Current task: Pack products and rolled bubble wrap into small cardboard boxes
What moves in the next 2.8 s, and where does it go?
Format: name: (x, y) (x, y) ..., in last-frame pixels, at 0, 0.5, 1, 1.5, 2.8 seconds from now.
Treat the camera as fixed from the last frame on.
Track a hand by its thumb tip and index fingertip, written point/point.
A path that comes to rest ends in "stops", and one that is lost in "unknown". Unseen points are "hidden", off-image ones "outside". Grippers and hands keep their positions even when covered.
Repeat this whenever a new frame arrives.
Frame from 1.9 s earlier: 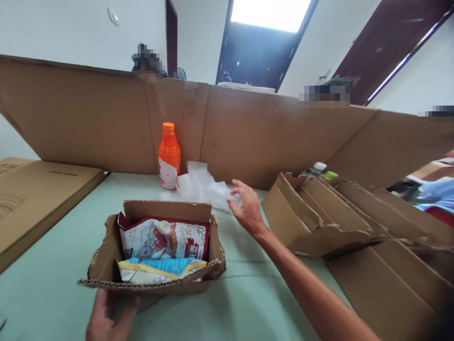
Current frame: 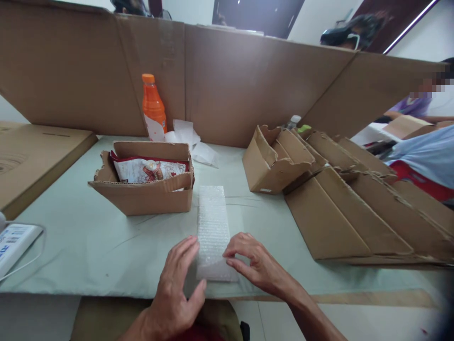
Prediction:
bubble wrap sheet: (214, 233) (214, 227) (209, 226) (210, 236) (200, 249)
left hand: (195, 273)/(198, 244) (202, 272)/(215, 256) (197, 246)/(201, 232) (195, 249)/(198, 234) (185, 252)/(179, 227)
right hand: (225, 254)/(223, 258) (230, 268)/(224, 247) (227, 263)/(218, 251) (222, 264)/(216, 251) (211, 251)/(211, 247)

